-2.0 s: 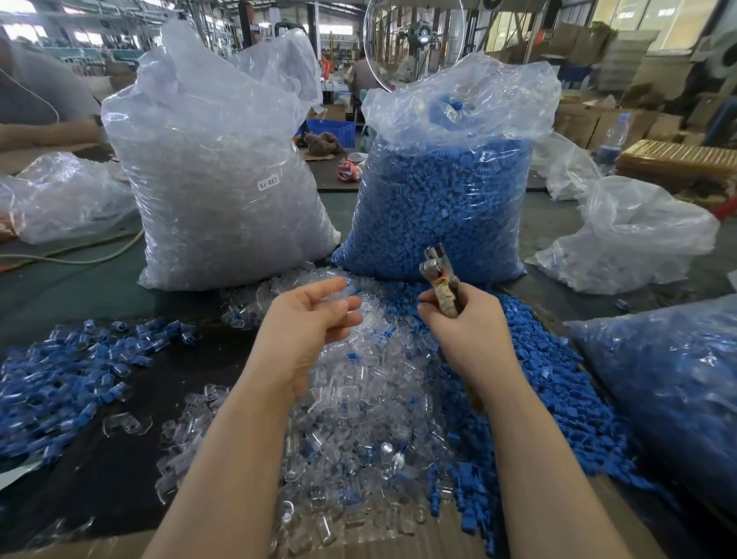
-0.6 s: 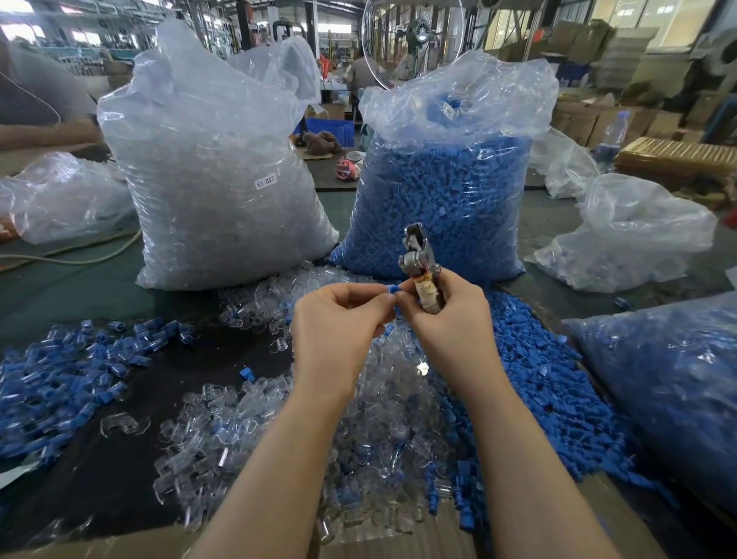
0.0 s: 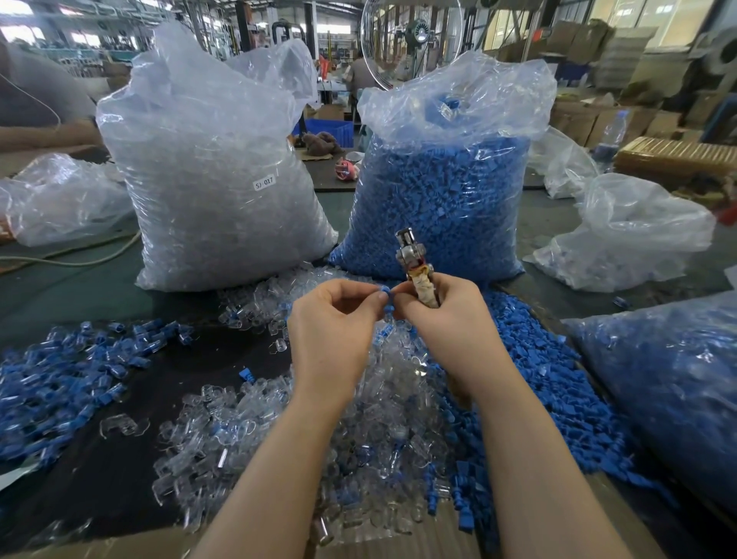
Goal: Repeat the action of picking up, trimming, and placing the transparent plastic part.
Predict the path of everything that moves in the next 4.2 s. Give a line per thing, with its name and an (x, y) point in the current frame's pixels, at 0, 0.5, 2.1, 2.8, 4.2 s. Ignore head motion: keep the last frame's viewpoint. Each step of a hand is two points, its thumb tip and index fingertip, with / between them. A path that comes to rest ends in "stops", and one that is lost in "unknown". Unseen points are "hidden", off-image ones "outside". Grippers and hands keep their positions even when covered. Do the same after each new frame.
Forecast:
metal cutting pliers with red handles: (418, 273) (408, 303) (436, 322) (431, 331) (426, 331)
small clear plastic part: hidden hidden hidden (283, 348) (375, 311)
left hand: (384, 293)/(382, 291) (372, 290)/(376, 285) (150, 334)/(157, 317) (277, 344)/(279, 349) (371, 312)/(368, 312)
right hand: (395, 293)/(393, 299) (396, 333)/(393, 325) (443, 345)/(450, 344) (436, 349)/(445, 350) (435, 351)/(440, 352)

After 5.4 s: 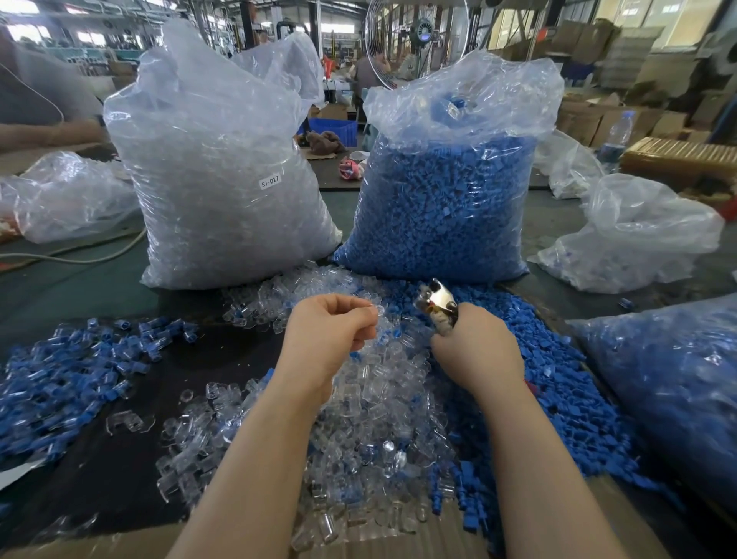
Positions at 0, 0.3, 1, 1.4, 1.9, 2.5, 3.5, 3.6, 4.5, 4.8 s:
metal cutting pliers with red handles: (440, 309) (428, 280) (418, 280) (419, 275) (425, 270) (418, 272) (408, 303) (407, 303) (433, 318) (439, 325)
small clear plastic part: (379, 310) (384, 305) (380, 294) (382, 291) (382, 286) (380, 285) (379, 282) (379, 282) hidden hidden
small blue plastic insert: hidden (402, 303) (393, 297) (390, 295) (389, 284) (382, 283) (380, 279) (380, 279) hidden hidden
left hand: (374, 312)/(372, 312) (381, 304)/(377, 303) (376, 295)/(374, 294) (379, 296)/(377, 295) (384, 292)/(382, 288) (382, 286)/(380, 283) (375, 286)/(379, 284) (374, 287)/(378, 283) (168, 344)/(176, 329) (208, 306)/(210, 293)
right hand: (442, 329)/(452, 335) (404, 306)/(410, 304) (392, 300)/(397, 299) (392, 297)/(394, 293) (393, 288)/(399, 288) (394, 295)/(388, 292) (407, 332)/(396, 331) (408, 332)/(395, 333) (434, 335)/(442, 339) (446, 347)/(454, 347)

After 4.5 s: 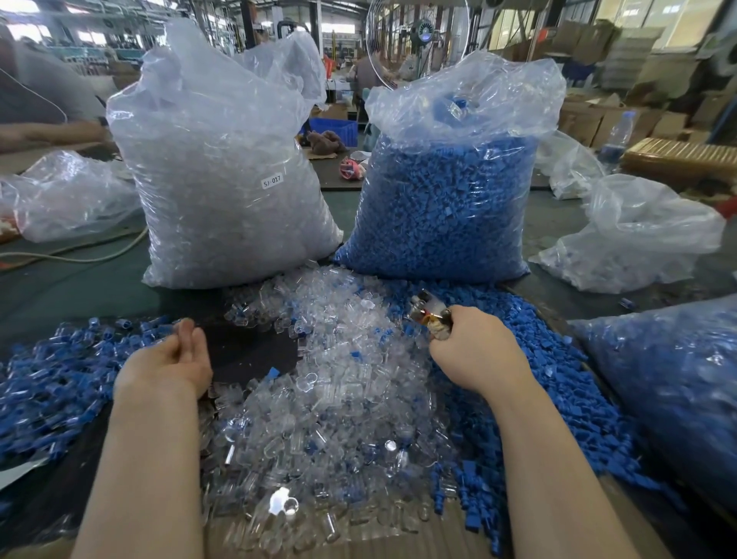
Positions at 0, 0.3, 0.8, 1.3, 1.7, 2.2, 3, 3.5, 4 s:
metal cutting pliers with red handles: (434, 318) (440, 325) (439, 336) (437, 331) (445, 305) (442, 285) (439, 336) (454, 317) (442, 269)
small clear plastic part: hidden hidden hidden hidden (315, 311) (378, 297) (376, 300) (376, 302) (387, 296)
left hand: (169, 343)/(177, 329) (210, 306)/(212, 293) (303, 348)/(306, 337) (297, 356)/(303, 344) (315, 309)/(312, 317) (378, 298)/(372, 302) (369, 301)/(369, 301) (370, 303)/(368, 302) (387, 303)/(383, 301)
right hand: (435, 335)/(444, 339) (448, 347)/(455, 347) (453, 356)/(459, 351) (444, 352)/(452, 348) (439, 317)/(451, 331) (422, 297)/(435, 313) (452, 355)/(459, 353) (459, 336)/(468, 343) (412, 281)/(413, 286)

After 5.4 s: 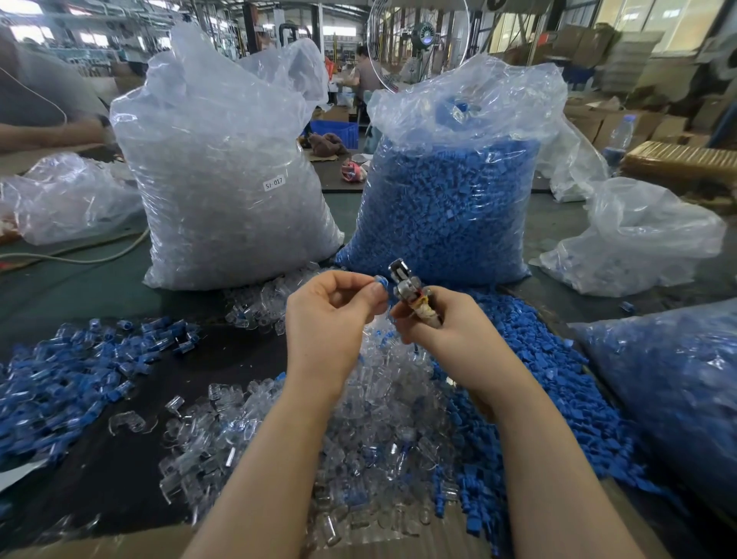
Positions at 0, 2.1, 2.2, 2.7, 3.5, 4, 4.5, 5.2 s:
metal cutting pliers with red handles: (416, 296) (451, 330) (447, 335) (437, 336) (443, 286) (431, 283) (420, 286) (421, 286)
small clear plastic part: hidden hidden hidden hidden (360, 298) (378, 302) (379, 302) (384, 299)
left hand: (379, 289)/(378, 285) (183, 308)/(186, 301) (231, 302)/(230, 294) (311, 352)/(311, 348) (358, 303)/(359, 300) (377, 310)/(377, 300) (374, 302)/(372, 298) (386, 303)/(387, 288)
right hand: (401, 323)/(397, 319) (459, 353)/(468, 352) (458, 357)/(464, 355) (449, 358)/(455, 357) (417, 302)/(424, 311) (407, 303)/(410, 304) (394, 302)/(406, 311) (400, 308)/(412, 316)

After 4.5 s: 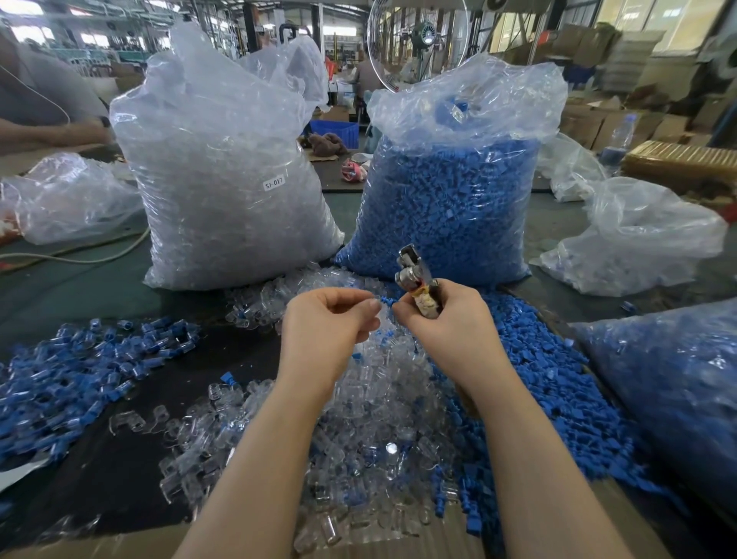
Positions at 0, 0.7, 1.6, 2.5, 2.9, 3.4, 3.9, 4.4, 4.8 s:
metal cutting pliers with red handles: (420, 286) (421, 286) (421, 285) (408, 305) (405, 307) (438, 317) (450, 326) (442, 337) (442, 333)
small blue plastic insert: (389, 301) (393, 302) (388, 296) (383, 285) (378, 288) hidden hidden hidden hidden
left hand: (374, 302)/(373, 298) (386, 303)/(387, 288) (383, 299)/(384, 292) (378, 295)/(380, 286) (372, 297)/(374, 291) unknown
right hand: (394, 302)/(406, 311) (401, 308)/(412, 316) (404, 309)/(399, 307) (402, 327)/(406, 330) (401, 328)/(403, 329) (438, 333)/(449, 341) (457, 349)/(465, 350) (453, 357)/(458, 355) (453, 355)/(456, 355)

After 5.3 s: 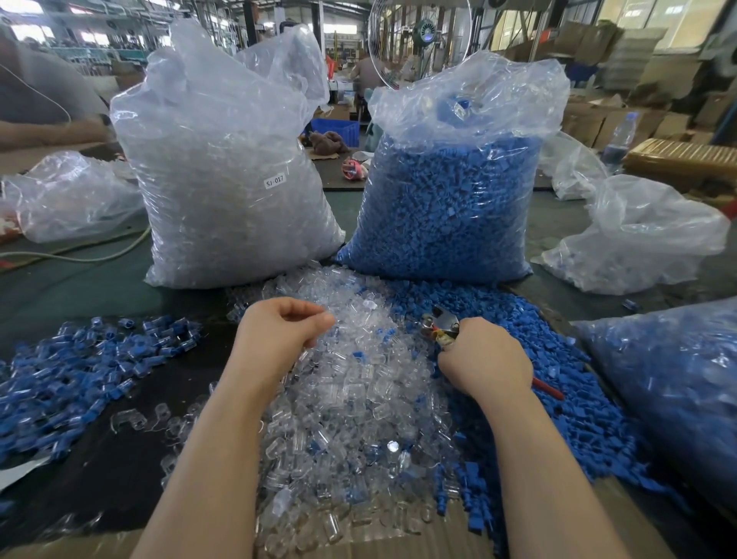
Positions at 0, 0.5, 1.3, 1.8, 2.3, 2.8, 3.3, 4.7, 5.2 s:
metal cutting pliers with red handles: (442, 330) (450, 303) (443, 281) (433, 275) (426, 276) (419, 290) (411, 302) (448, 322) (444, 334)
small clear plastic part: (332, 317) (370, 306) (381, 298) (385, 290) (387, 289) (381, 284) (385, 284) hidden hidden
left hand: (335, 316)/(326, 316) (364, 315)/(368, 301) (376, 300)/(382, 291) (385, 297)/(380, 290) (393, 295)/(391, 288) (378, 288)/(377, 284) (382, 290)/(383, 285) unknown
right hand: (454, 353)/(458, 350) (441, 322)/(452, 327) (407, 298)/(421, 302) (399, 288)/(408, 291) (399, 289)/(404, 295) (401, 310)/(396, 307) (398, 323)/(405, 321) (450, 337)/(460, 340) (454, 353)/(461, 351)

